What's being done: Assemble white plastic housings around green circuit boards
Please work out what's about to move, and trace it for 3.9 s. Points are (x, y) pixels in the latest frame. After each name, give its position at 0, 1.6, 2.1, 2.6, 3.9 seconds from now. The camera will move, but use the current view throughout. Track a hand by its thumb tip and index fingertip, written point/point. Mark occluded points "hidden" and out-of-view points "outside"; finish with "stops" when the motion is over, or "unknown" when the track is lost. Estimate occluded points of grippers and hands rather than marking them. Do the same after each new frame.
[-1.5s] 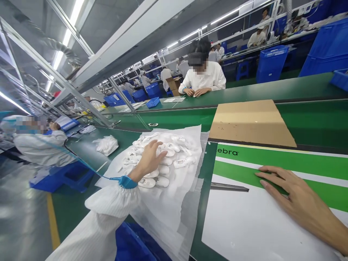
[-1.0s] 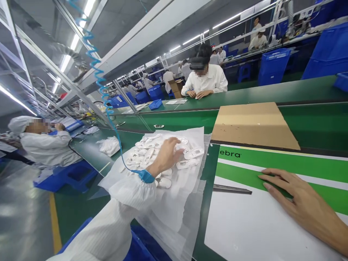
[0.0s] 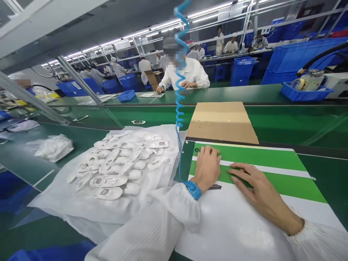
white housing half with green circuit board: hidden hidden (229, 143) hidden (269, 230)
left hand: (219, 157)/(220, 156) (213, 111)/(210, 108) (226, 153)/(224, 152) (166, 155)/(171, 152) (257, 229)/(265, 221)
right hand: (235, 180)/(229, 173) (236, 174)/(228, 172) (242, 173)/(237, 159) unknown

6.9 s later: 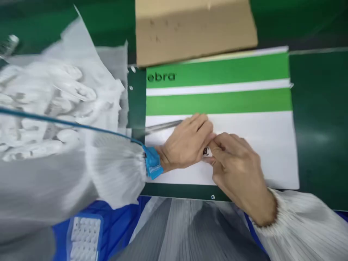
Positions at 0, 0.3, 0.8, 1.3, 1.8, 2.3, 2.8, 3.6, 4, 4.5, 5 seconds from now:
white housing half with green circuit board: (208, 154) (207, 162) (202, 181) (207, 196) (202, 187) (203, 177) (209, 188) (282, 16) hidden hidden hidden
white plastic housing cover: (206, 151) (204, 159) (202, 177) (208, 189) (199, 185) (202, 173) (206, 185) (285, 6) hidden hidden hidden
left hand: (213, 140)/(208, 143) (212, 146)/(205, 145) (205, 180)/(208, 165) (217, 197)/(228, 180) (220, 152)/(218, 145) (209, 190)/(204, 176) (207, 196)/(210, 177) (172, 153)/(175, 145) (165, 151)/(171, 144) (154, 163)/(160, 153) (57, 110)/(48, 99)
right hand: (212, 156)/(205, 153) (208, 157)/(205, 148) (225, 167)/(211, 169) (228, 167)/(211, 161) (208, 170)/(207, 159) (217, 177)/(212, 168) (216, 176)/(213, 167) (283, 35)/(286, 36) (223, 67)/(227, 58) (196, 115)/(193, 108) unknown

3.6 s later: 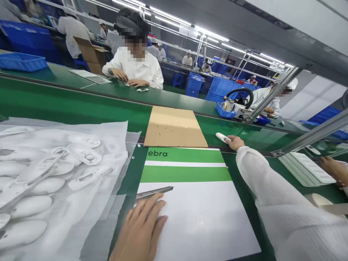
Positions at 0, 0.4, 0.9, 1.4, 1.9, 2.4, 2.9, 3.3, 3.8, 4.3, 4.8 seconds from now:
white housing half with green circuit board: (222, 138) (238, 147) (238, 147) (238, 147) (238, 147) (238, 147) (238, 147) (238, 147) (238, 147) hidden hidden
white plastic housing cover: (222, 136) (238, 145) (238, 145) (238, 145) (238, 145) (238, 145) (238, 145) (238, 145) (238, 145) hidden hidden
left hand: (162, 217)/(166, 205) (156, 213)/(163, 203) (147, 227)/(156, 212) (56, 159)/(54, 148) (119, 151)/(119, 145) (174, 160)/(174, 158) stops
right hand: (225, 136)/(227, 136) (201, 144)/(202, 139) (187, 174)/(183, 168) unknown

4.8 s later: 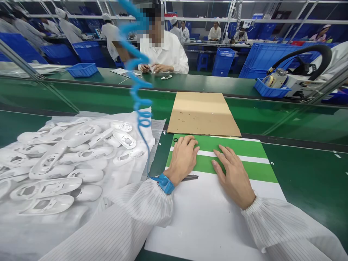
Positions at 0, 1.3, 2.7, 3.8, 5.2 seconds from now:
white housing half with green circuit board: (167, 77) (188, 99) (202, 212) (213, 212) (203, 214)
white plastic housing cover: hidden hidden (169, 199) (214, 210) (208, 213)
left hand: (197, 147)/(198, 145) (198, 101)/(195, 97) (172, 193)/(170, 191) (211, 219)/(213, 216) (222, 226)/(219, 203)
right hand: (214, 162)/(214, 151) (214, 159)/(212, 150) (219, 216)/(210, 210) (225, 220)/(221, 211) (215, 213)/(208, 198)

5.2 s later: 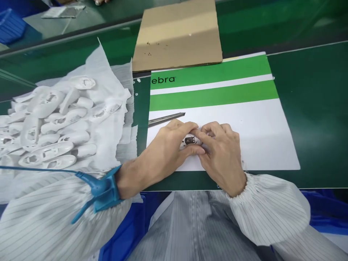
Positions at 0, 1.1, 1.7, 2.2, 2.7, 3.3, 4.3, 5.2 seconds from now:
white housing half with green circuit board: (191, 144) (192, 141) (194, 144) (196, 146) (199, 147) (188, 148) hidden (187, 146)
white plastic housing cover: (190, 140) (190, 138) (192, 140) (194, 142) (196, 143) (188, 144) hidden (189, 151)
left hand: (203, 145)/(200, 129) (190, 144)/(193, 134) (198, 135)/(199, 127) (201, 128)/(197, 127) (194, 152)/(196, 140) (186, 154)/(187, 141) (191, 159)/(180, 151) (182, 160)/(181, 149)
right hand: (197, 139)/(189, 128) (199, 141)/(194, 132) (201, 139)/(197, 140) (203, 143)/(198, 136) (207, 141)/(204, 139) (206, 138)/(204, 140) (170, 129)/(184, 139) (201, 151)/(199, 133)

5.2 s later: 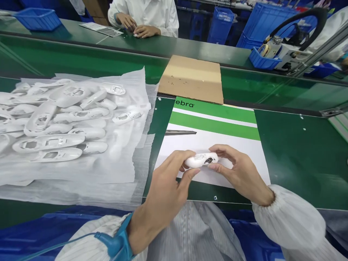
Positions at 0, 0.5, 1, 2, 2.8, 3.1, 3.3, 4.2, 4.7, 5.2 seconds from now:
white housing half with green circuit board: (201, 158) (210, 162) (210, 154) (239, 90) (201, 151) (205, 156) (210, 163) (217, 165) (223, 164) (220, 159)
white plastic housing cover: (202, 162) (210, 158) (211, 157) (240, 88) (202, 147) (206, 152) (210, 160) (216, 162) (222, 161) (221, 157)
left hand: (199, 167)/(200, 158) (199, 166)/(201, 158) (202, 159)/(201, 155) (186, 155)/(185, 146) (196, 154)/(198, 145) (202, 158)/(200, 147) (207, 165)/(199, 145) (217, 169)/(216, 161) (229, 166)/(226, 159) (216, 157)/(214, 150)
right hand: (210, 164)/(209, 150) (220, 161)/(223, 147) (217, 160)/(216, 150) (249, 82)/(245, 88) (215, 139)/(212, 156) (220, 156)/(212, 145) (218, 161)/(215, 154) (222, 161)/(222, 157) (224, 160)/(223, 156) (230, 158)/(228, 154)

